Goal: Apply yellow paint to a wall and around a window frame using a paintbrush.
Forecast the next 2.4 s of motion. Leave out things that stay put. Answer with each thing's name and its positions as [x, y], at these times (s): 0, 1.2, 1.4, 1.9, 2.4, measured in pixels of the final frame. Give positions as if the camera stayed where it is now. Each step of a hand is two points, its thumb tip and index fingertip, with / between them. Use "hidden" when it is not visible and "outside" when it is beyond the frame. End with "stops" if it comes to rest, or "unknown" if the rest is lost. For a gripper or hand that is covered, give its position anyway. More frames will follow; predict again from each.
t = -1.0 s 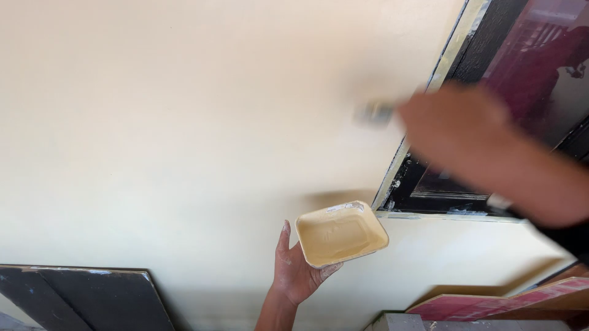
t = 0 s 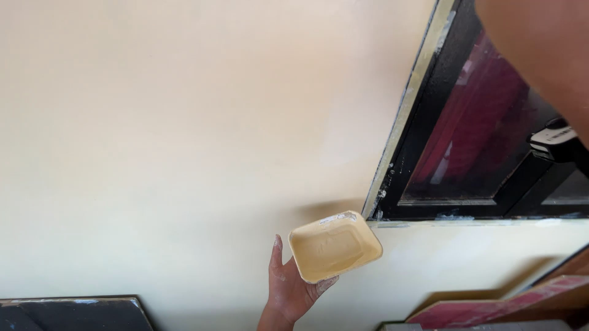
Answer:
yellow plastic paint tray: [335, 246] [297, 267] [298, 271] [295, 272] [297, 291]
green-handled paintbrush: hidden [308, 174] [305, 170] [313, 161] [317, 259]
left hand: [274, 238]/[322, 238] [246, 267]/[286, 255] [244, 274]/[283, 261] [242, 273]/[281, 262] [252, 281]/[285, 277]
right hand: [456, 65]/[448, 43] [331, 197]/[313, 174] [332, 179]/[332, 177] [335, 190]/[317, 167] [349, 269]/[334, 255]

